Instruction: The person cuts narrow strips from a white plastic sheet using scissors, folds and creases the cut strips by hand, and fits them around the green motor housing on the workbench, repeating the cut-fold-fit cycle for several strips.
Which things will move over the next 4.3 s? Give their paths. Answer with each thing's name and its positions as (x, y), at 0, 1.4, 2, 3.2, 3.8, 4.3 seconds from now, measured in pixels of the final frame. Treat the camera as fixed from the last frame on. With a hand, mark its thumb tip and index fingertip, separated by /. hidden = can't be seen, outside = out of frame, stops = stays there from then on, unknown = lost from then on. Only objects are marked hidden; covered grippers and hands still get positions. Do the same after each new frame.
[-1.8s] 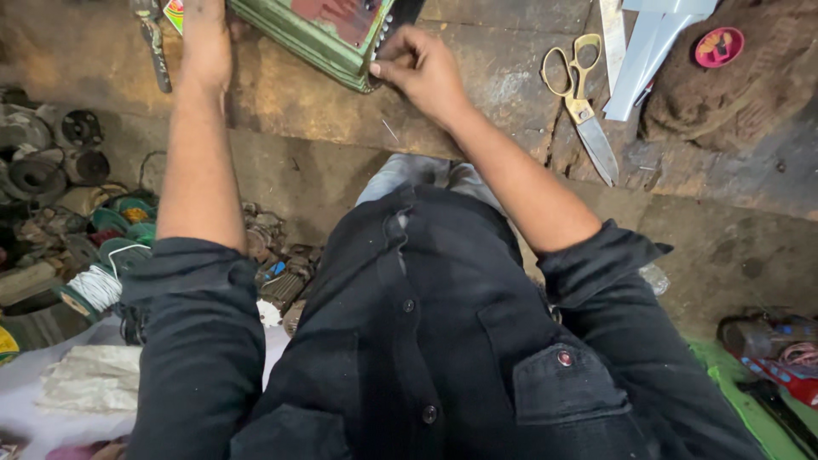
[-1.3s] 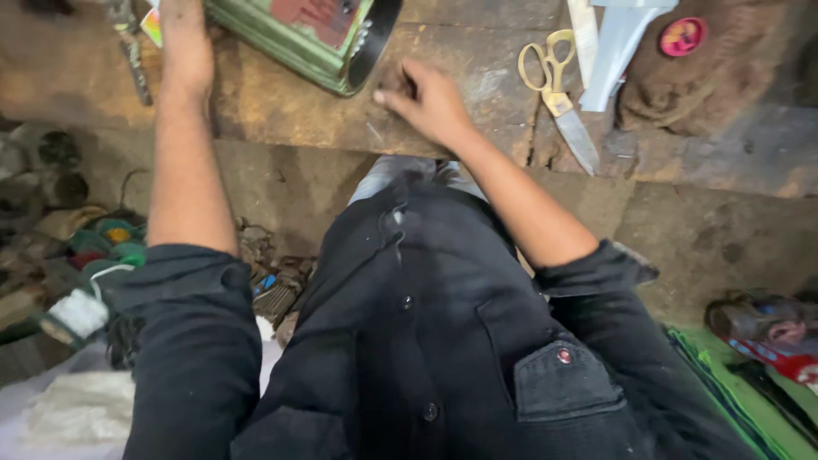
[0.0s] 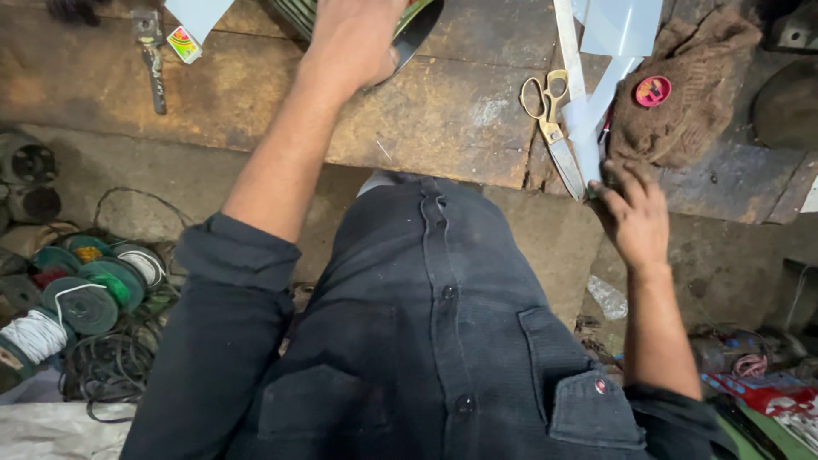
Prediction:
green finned motor housing: (358, 19) (310, 20) stops
narrow white plastic strip: (583, 138) (358, 179) (353, 176) (464, 157) (492, 197) (511, 193)
left hand: (391, 43)/(404, 2) (314, 174)/(319, 166) (300, 171)/(302, 161) (451, 160)/(458, 146) (501, 191)/(501, 177) (521, 190)/(524, 182)
right hand: (593, 205)/(594, 185) (319, 198)/(327, 192) (332, 184)/(339, 178) (472, 186)/(477, 174) (523, 189)/(528, 186) (539, 202)/(543, 196)

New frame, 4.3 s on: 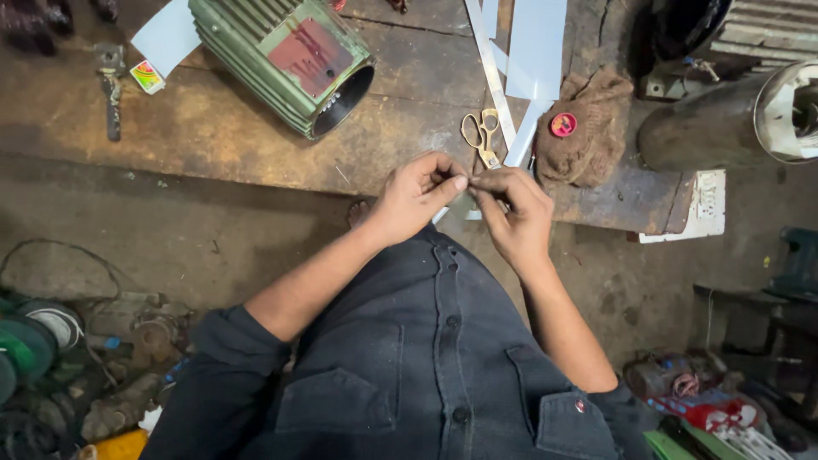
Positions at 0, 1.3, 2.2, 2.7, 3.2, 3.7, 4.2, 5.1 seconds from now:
brass-handled scissors: (486, 151) (475, 143) (453, 176) (444, 174) (438, 162) (452, 170) (457, 154) (437, 169)
narrow white plastic strip: (454, 198) (363, 131) (374, 122) (371, 119) (371, 119) (359, 108) (402, 117) (364, 127)
left hand: (460, 182)/(463, 178) (384, 174)/(394, 150) (397, 169)/(407, 148) (392, 166)/(403, 141) (392, 167)/(406, 143) (397, 149)/(416, 138) (393, 120)/(386, 106) (390, 166)/(404, 143)
right hand: (476, 190)/(479, 183) (463, 154)/(477, 129) (430, 161)/(448, 143) (419, 146)/(427, 144) (415, 148)/(421, 139) (421, 130)/(418, 145) (426, 131)/(432, 129) (417, 143)/(425, 140)

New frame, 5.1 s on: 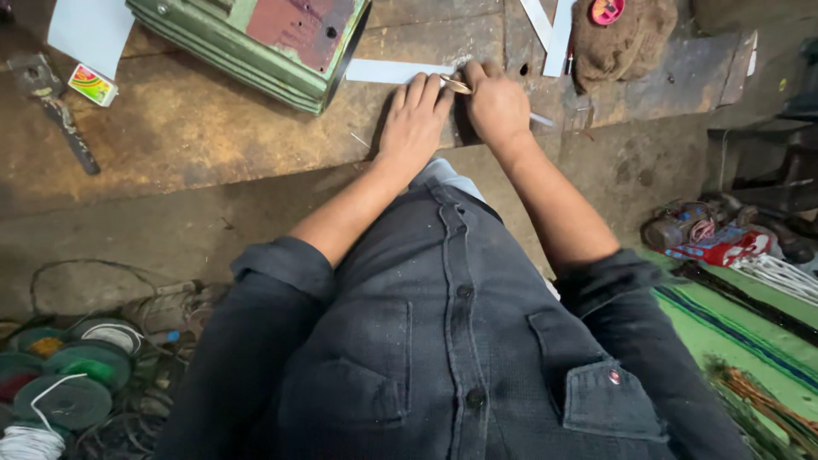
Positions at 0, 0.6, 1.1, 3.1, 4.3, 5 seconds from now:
green finned motor housing: (253, 33) (253, 33) (253, 33) hidden (329, 20) (282, 29)
brass-handled scissors: (486, 100) (486, 96) (519, 45) (531, 32) stops
narrow white plastic strip: (399, 73) (398, 70) (412, 54) (381, 36) (375, 39) hidden
left hand: (438, 112)/(448, 81) (441, 112)/(449, 83) (470, 69)/(479, 53) unknown
right hand: (462, 77)/(468, 70) (465, 76)/(468, 70) (509, 43)/(540, 8) (381, 49)/(389, 12) (374, 55)/(378, 34) (347, 52)/(350, 26)

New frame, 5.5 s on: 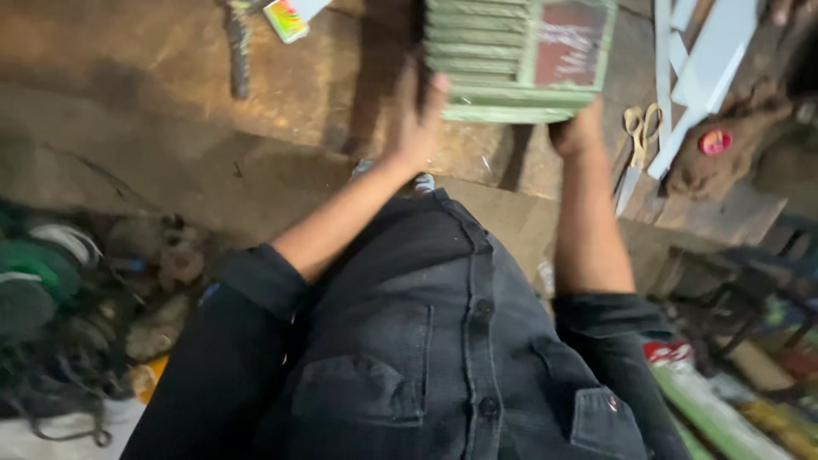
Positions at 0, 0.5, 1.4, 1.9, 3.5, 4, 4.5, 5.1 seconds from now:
green finned motor housing: (518, 54) (531, 29) (541, 37) (545, 35) (421, 49) (443, 46) (471, 43) (471, 43)
narrow white plastic strip: (672, 144) (672, 144) (672, 144) (672, 144) (672, 144) (672, 144) (654, 170) (639, 200)
left hand: (446, 72)/(416, 36) (384, 34)/(376, 9) (412, 27)/(403, 14) (414, 50)/(415, 26) outside unknown
right hand: (572, 54)/(558, 45) (551, 32)/(539, 25) (572, 42)/(561, 38) (578, 43)/(558, 38) (653, 183)/(680, 168) (678, 192)/(681, 188) (729, 189)/(737, 182) (694, 237)/(709, 229)

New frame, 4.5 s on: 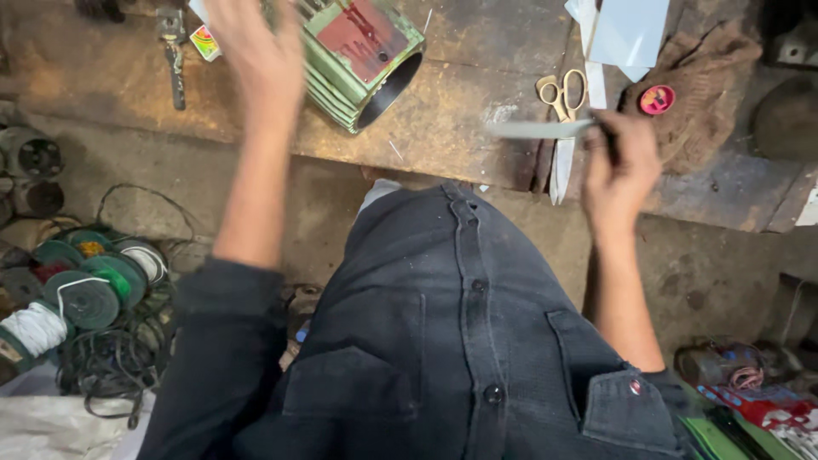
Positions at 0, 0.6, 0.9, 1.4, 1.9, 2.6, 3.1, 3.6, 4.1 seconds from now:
narrow white plastic strip: (539, 129) (483, 157) (486, 172) (461, 201) (428, 205) (414, 165) (413, 154) (429, 149) (444, 161)
left hand: (286, 1)/outside (472, 161)/(479, 146) (474, 176)/(482, 166) (478, 165)/(481, 151) (438, 174)/(443, 158) (393, 180)/(397, 148) (399, 146)/(402, 134) (415, 134)/(419, 127) (422, 148)/(427, 141)
right hand: (596, 131)/(602, 119) (496, 178)/(503, 164) (498, 199)/(507, 187) (505, 165)/(509, 159) (459, 171)/(470, 170) (422, 169)/(426, 159) (408, 166)/(412, 157) (426, 142)/(435, 142) (438, 159)/(446, 156)

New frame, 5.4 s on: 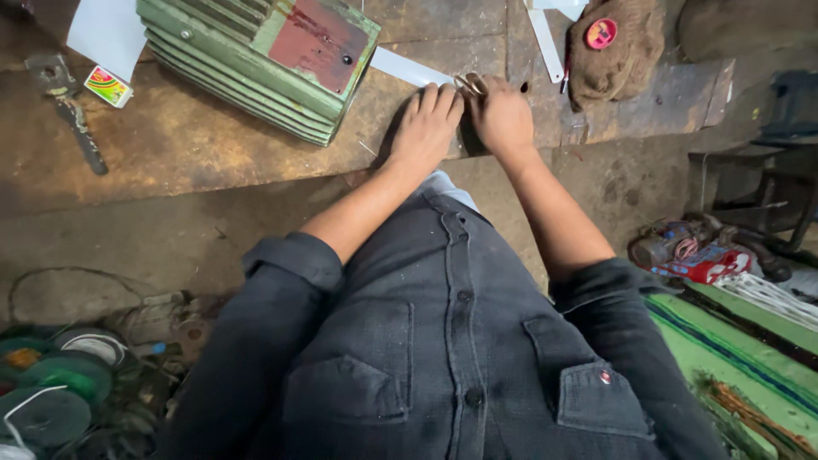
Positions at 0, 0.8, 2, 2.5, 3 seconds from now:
brass-handled scissors: (483, 97) (501, 93) (516, 121) (489, 115) (493, 106)
narrow white plastic strip: (412, 72) (417, 71) (461, 115) (418, 74) (415, 75)
left hand: (446, 122)/(456, 94) (452, 122)/(456, 104) (483, 85)/(481, 68) (447, 129)/(457, 99) (443, 130)/(456, 100)
right hand: (471, 93)/(480, 85) (479, 86)/(483, 76) (503, 87)/(511, 86) (476, 102)/(483, 90) (464, 98)/(471, 85)

